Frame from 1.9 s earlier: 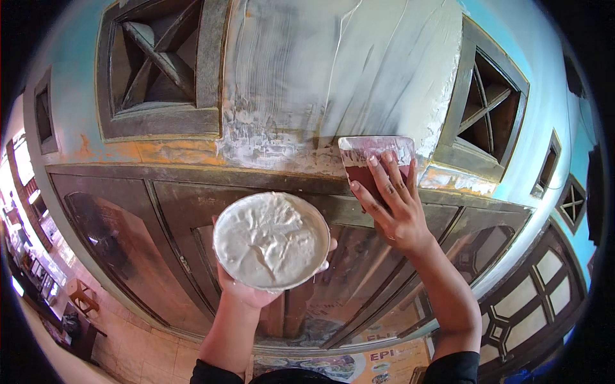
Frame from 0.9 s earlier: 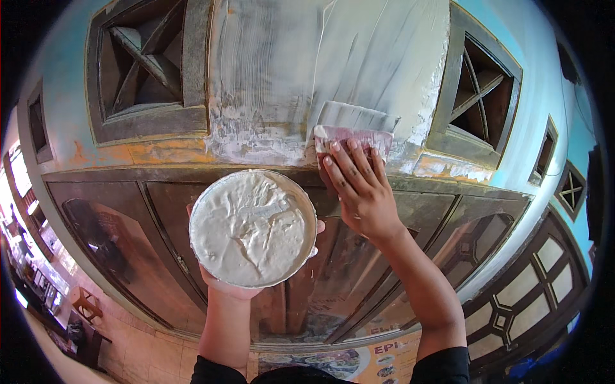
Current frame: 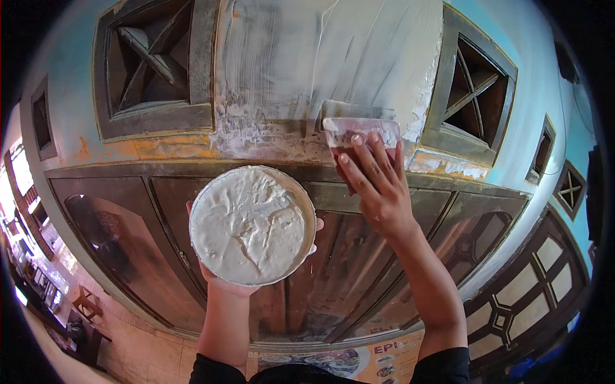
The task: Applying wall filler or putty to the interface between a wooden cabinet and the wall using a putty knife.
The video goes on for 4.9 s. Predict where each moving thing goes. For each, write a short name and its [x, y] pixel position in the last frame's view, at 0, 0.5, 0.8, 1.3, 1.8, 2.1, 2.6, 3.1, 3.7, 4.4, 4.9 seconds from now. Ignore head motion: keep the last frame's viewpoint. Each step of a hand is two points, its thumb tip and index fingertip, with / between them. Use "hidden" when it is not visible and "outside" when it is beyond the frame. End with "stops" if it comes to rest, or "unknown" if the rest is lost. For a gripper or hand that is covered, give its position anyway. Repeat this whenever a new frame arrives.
round tub of white putty: [253, 226] [258, 225] [255, 222] [262, 220] [265, 225] [260, 228] [269, 232] [258, 231] [244, 236] [242, 230] [241, 226]
red flat putty scraper: [362, 149] [357, 125] [355, 128] [359, 136] [362, 146] [361, 135] [372, 113] [357, 151] [345, 164] [368, 132] [336, 180]
left hand: [196, 207]/[256, 180] [206, 203]/[264, 178] [201, 200]/[260, 177] [210, 197]/[272, 176] [211, 209]/[277, 181] [207, 208]/[269, 183] [210, 210]/[275, 187] [202, 213]/[260, 185] [188, 218]/[254, 191] unknown
right hand: [363, 178]/[344, 150] [349, 162]/[328, 127] [348, 169]/[328, 132] unknown

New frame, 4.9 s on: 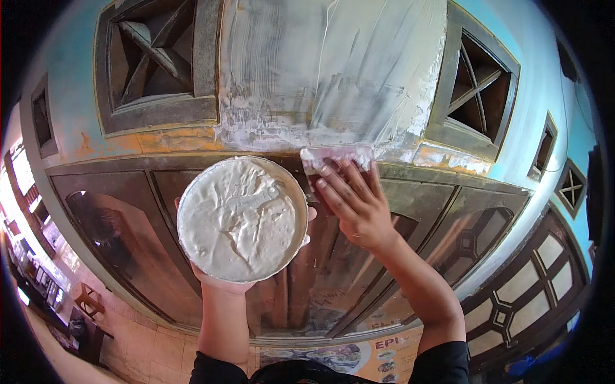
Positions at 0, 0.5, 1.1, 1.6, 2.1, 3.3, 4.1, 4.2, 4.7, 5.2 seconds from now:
round tub of white putty: [242, 219] [246, 218] [249, 215] [243, 221] [242, 221] [256, 214] [275, 214] [280, 217] [268, 221] [248, 214]
red flat putty scraper: [338, 173] [359, 113] [356, 122] [341, 178] [362, 162] [370, 170] [384, 143] [382, 124] [378, 130] [356, 150]
left hand: [183, 204]/[248, 170] [191, 200]/[257, 171] [207, 193]/[258, 171] [197, 199]/[250, 175] [193, 203]/[248, 173] [201, 201]/[256, 170] [222, 192]/[286, 166] [225, 191]/[287, 165] [218, 200]/[269, 170] [197, 198]/[249, 167]
right hand: [339, 200]/[323, 174] [352, 150]/[333, 114] [347, 162]/[330, 128] [340, 209]/[325, 179] [357, 188]/[341, 162] [370, 200]/[353, 176] [379, 182]/[369, 148] [377, 166]/[365, 130] [368, 172]/[354, 137] [347, 194]/[330, 161]

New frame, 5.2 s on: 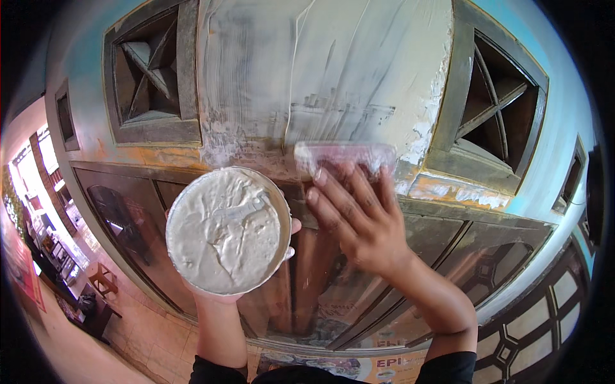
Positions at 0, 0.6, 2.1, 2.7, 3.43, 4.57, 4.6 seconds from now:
round tub of white putty: [229, 230] [213, 223] [305, 311] [312, 320] [309, 316] [314, 310] [314, 309]
red flat putty scraper: [345, 175] [340, 157] [324, 305] [317, 316] [322, 314] [362, 277] [366, 271]
left hand: [181, 212]/[237, 185] [165, 209]/[225, 177] [289, 268]/[328, 275] [300, 274]/[341, 293] [285, 268]/[334, 288] [288, 266]/[334, 276] [288, 266]/[335, 276]
right hand: [334, 220]/[313, 186] [327, 204]/[306, 169] [348, 331]/[323, 316] [337, 342]/[315, 332] [343, 339]/[322, 327] [382, 285]/[378, 272] [387, 284]/[384, 269]

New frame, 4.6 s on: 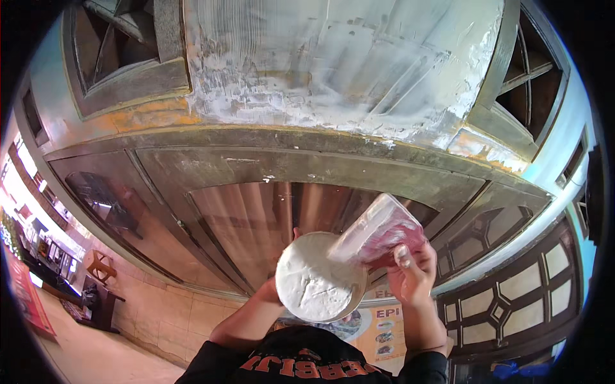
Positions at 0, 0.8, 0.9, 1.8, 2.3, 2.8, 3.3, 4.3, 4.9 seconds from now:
round tub of white putty: [320, 276] [292, 276] [292, 275] [285, 273] [281, 273] [264, 257] [247, 249] [250, 260] [247, 259]
red flat putty scraper: [380, 234] [355, 109] [368, 94] [375, 105] [391, 108] [389, 100] [376, 107] [361, 141] [383, 103]
left hand: [286, 229]/[341, 238] [258, 238]/[305, 245] [259, 238]/[306, 247] [257, 237]/[303, 248] [254, 241]/[298, 248] [234, 230]/[290, 229] [197, 221]/[265, 209] [199, 231]/[258, 222] [199, 232]/[251, 222]
right hand: [403, 249]/[399, 232] [358, 154]/[338, 112] [368, 144]/[352, 91] [376, 155]/[364, 107] [379, 149]/[371, 108] [376, 147]/[369, 98] [362, 152]/[355, 105] [358, 173]/[347, 132] [374, 148]/[363, 95]

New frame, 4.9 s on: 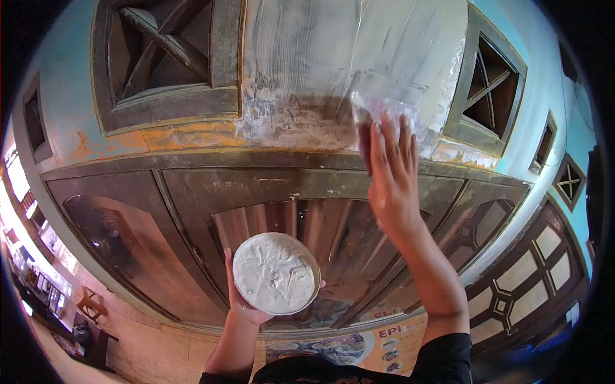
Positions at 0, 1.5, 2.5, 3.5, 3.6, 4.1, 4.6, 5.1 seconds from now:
round tub of white putty: [276, 274] [276, 275] [284, 270] [277, 270] [275, 271] [268, 272] [270, 273] [293, 268]
red flat putty scraper: [383, 128] [393, 163] [388, 169] [381, 166] [378, 173] [361, 175] [360, 163] [373, 170]
left hand: [225, 253]/[277, 239] [229, 253]/[281, 241] [235, 249]/[282, 237] [228, 250]/[275, 238] [228, 250]/[276, 239] [223, 251]/[273, 239] [224, 254]/[273, 241] [247, 249]/[295, 238]
right hand: [377, 164]/[371, 123] [395, 188]/[390, 153] [385, 193]/[379, 158] [376, 188]/[370, 156] [377, 196]/[374, 164] [362, 199]/[357, 165] [360, 189]/[356, 154] [374, 201]/[366, 169]

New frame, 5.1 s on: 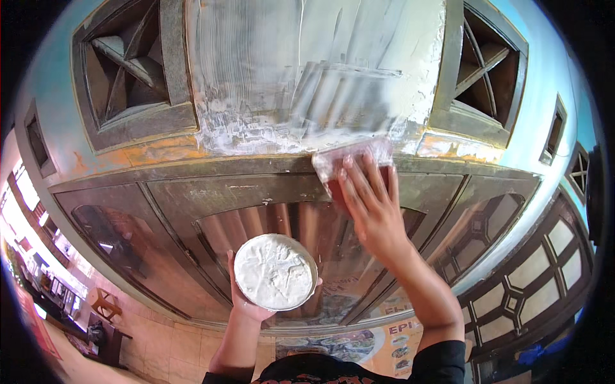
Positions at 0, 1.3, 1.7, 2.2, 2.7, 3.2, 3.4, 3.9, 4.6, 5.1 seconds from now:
round tub of white putty: [276, 272] [351, 319] [350, 318] [347, 315] [346, 313] [338, 306] [336, 307] [322, 304] [305, 298] [310, 294]
red flat putty scraper: [355, 170] [367, 316] [363, 315] [359, 312] [357, 311] [386, 266] [377, 266] [423, 201] [354, 121] [361, 100]
left hand: [231, 253]/[278, 242] [331, 279]/[369, 289] [326, 279]/[368, 290] [323, 276]/[363, 286] [320, 275]/[360, 283] [303, 272]/[337, 274] [303, 273]/[338, 274] [289, 273]/[325, 275] [269, 265]/[309, 267] [275, 260]/[317, 265]
right hand: [359, 203]/[345, 170] [388, 337]/[365, 325] [383, 337]/[362, 324] [381, 333]/[362, 321] [375, 328]/[361, 318] [399, 285]/[396, 270] [394, 278]/[386, 262] [419, 232]/[421, 200] [356, 159]/[334, 123] [365, 144]/[342, 104]

